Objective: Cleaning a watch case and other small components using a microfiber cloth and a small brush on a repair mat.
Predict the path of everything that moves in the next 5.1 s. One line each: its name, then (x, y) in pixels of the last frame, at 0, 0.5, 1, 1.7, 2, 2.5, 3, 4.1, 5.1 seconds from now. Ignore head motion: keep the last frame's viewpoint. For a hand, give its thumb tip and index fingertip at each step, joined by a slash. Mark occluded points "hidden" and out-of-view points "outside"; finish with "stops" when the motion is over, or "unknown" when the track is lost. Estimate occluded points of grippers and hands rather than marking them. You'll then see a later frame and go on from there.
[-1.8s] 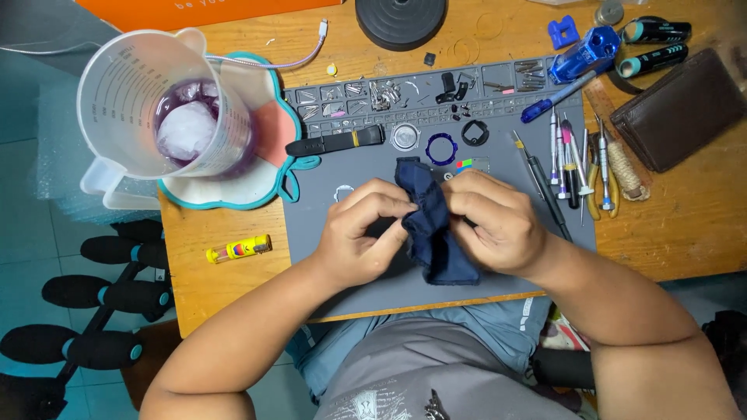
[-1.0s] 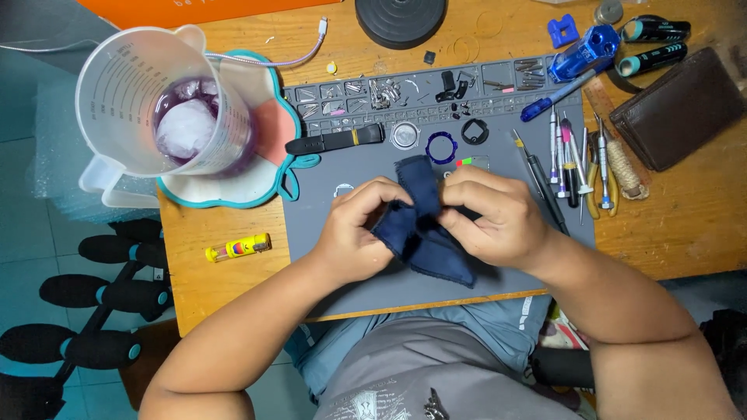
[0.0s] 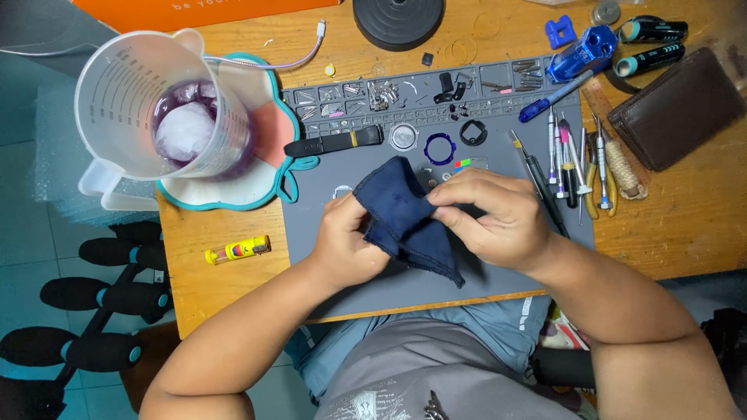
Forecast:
navy microfiber cloth: (409, 219) (409, 216) (406, 222) (401, 213) (409, 209) (407, 212) (402, 210) (400, 222) (438, 225)
left hand: (405, 212)/(402, 209) (405, 216)/(397, 212) (400, 220)/(395, 222) (400, 215)/(398, 220) (413, 216)/(404, 204) (417, 226)/(409, 213) (405, 219)/(399, 218) (413, 218)/(397, 229) (404, 229)/(409, 200)
right hand: (433, 201)/(429, 199) (440, 198)/(431, 202) (434, 204)/(423, 204) (436, 202)/(418, 203) (437, 201)/(424, 201) (433, 205)/(433, 199) (436, 201)/(428, 206) (435, 202)/(417, 204) (451, 192)/(435, 197)

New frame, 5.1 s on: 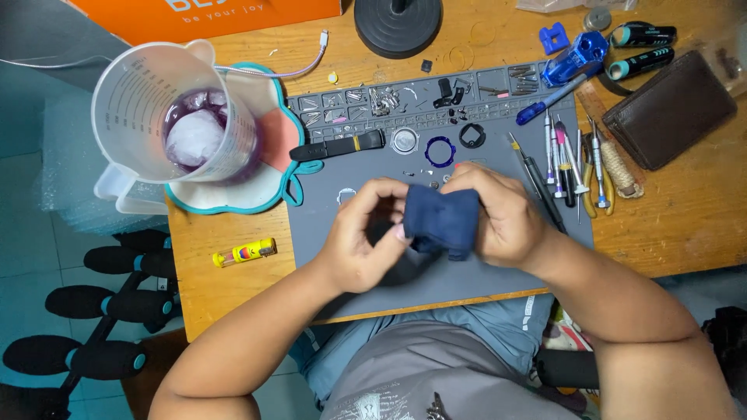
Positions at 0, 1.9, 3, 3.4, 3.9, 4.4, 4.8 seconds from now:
navy microfiber cloth: (441, 222) (403, 221) (430, 210) (416, 213) (435, 214) (464, 195) (455, 191)
clear round watch crystal: hidden hidden hidden hidden (448, 202) (467, 186) (465, 186)
left hand: (409, 226)/(413, 198) (400, 207)/(395, 200) (408, 218)/(414, 196) (410, 202)/(411, 198) (408, 202)/(403, 193) (402, 202)/(406, 194) (401, 203)/(407, 197)
right hand: (453, 189)/(437, 195) (399, 122)/(395, 60) (448, 181)/(439, 177) (439, 184)/(425, 180) (435, 205)/(435, 190) (479, 180)/(457, 192) (466, 212)/(452, 179)

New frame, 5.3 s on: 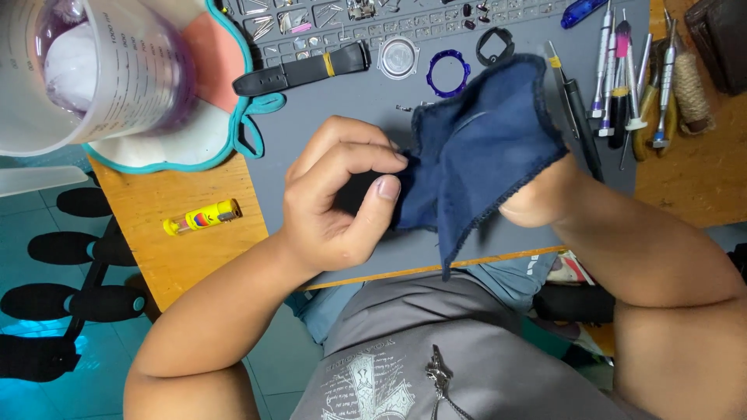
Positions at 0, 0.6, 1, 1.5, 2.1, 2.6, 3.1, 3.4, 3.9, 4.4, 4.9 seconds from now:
navy microfiber cloth: (481, 154) (473, 185) (480, 178) (501, 159) (481, 176) stops
clear round watch crystal: (472, 123) (440, 170) (408, 153) (390, 122) (478, 72) (450, 107) (418, 148) (421, 158) (396, 122) (356, 79) (327, 48)
pink-bristled brush with black handle: (619, 85) (619, 85) (619, 85) (619, 85) (619, 85) (619, 85) (619, 85) (619, 85) (619, 85) (655, 36) (471, 50)
left hand: (389, 174)/(397, 163) (402, 194)/(407, 157) (387, 154)/(390, 145) (368, 131)/(387, 111) (321, 100)/(338, 89) (361, 131)/(371, 117) (401, 176)/(423, 114) (408, 179)/(436, 123) (394, 149)/(392, 95) (354, 103)/(348, 45) (324, 76)/(314, 14)
right hand: (483, 159)/(461, 128) (426, 198)/(408, 172) (429, 266)/(486, 187) (572, 179)/(551, 137) (557, 86)/(560, 35) (471, 86)/(457, 33) (428, 149)/(428, 151) (425, 202)/(418, 184) (629, 83)/(645, 84) (667, 30)/(674, 34) (476, 68)/outside

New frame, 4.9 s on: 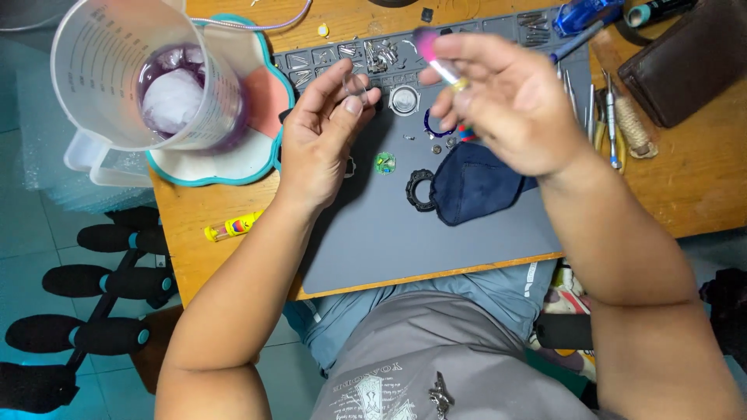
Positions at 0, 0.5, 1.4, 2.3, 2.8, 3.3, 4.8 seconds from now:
clear round watch crystal: (355, 86) (357, 93) (379, 105) (384, 107) (388, 112) (387, 116) (393, 118)
pink-bristled brush with black handle: (453, 77) (434, 81) (439, 110) (443, 101) (440, 114) (442, 122) (446, 114)
left hand: (354, 103)/(347, 65) (354, 108)/(355, 69) (377, 125)/(375, 81) (383, 129)/(382, 86) (388, 133)/(387, 93) (380, 126)/(390, 100) (395, 137)/(388, 98)
right hand: (458, 93)/(441, 49) (428, 134)/(420, 72) (436, 111)/(424, 106) (437, 98)/(425, 96) (438, 111)/(423, 114) (436, 125)/(418, 119) (439, 110)/(425, 113)

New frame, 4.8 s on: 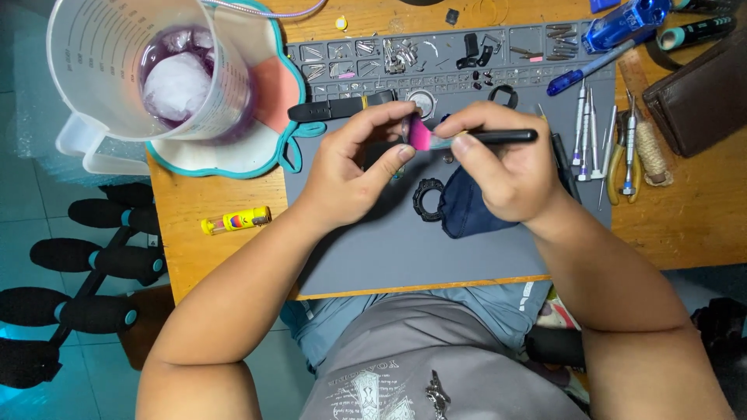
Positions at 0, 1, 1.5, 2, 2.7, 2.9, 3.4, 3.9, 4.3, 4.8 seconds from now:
pink-bristled brush with black handle: (473, 139) (487, 131) (482, 130) (484, 138) (503, 130) (485, 139) (485, 140) (496, 135) (482, 143) (494, 144)
left hand: (412, 150)/(408, 109) (419, 164)/(389, 87) (417, 161)/(392, 89) (416, 162)/(393, 90) (418, 163)/(395, 91) (416, 160)/(394, 91) (417, 156)/(416, 116) (416, 157)/(413, 114) (407, 155)/(419, 112) (406, 150)/(418, 107)
right hand: (463, 128)/(446, 129) (476, 127)/(460, 125) (478, 124)/(462, 123) (481, 133)/(462, 130) (492, 128)/(472, 125) (474, 135)/(457, 134) (476, 134)/(459, 133) (488, 133)/(468, 128) (473, 141)/(454, 132) (480, 143)/(460, 136)

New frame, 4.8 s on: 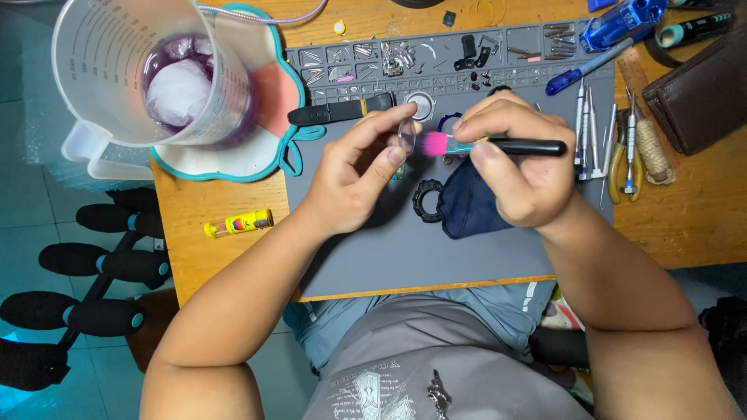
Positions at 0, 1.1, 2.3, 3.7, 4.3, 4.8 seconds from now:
clear round watch crystal: (406, 134) (402, 139) (402, 137) (402, 144) (416, 147) (403, 141)
pink-bristled brush with black handle: (488, 146) (460, 168) (451, 171) (480, 145) (494, 155) (476, 168)
left hand: (402, 153)/(413, 111) (392, 144)/(412, 120) (388, 146)/(411, 117) (403, 167)/(396, 135) (416, 172)/(424, 127) (396, 154)/(411, 119)
right hand: (474, 145)/(455, 138) (450, 163)/(435, 158) (445, 170)/(432, 160) (473, 141)/(454, 135) (479, 156)/(461, 141) (460, 160)/(444, 161)

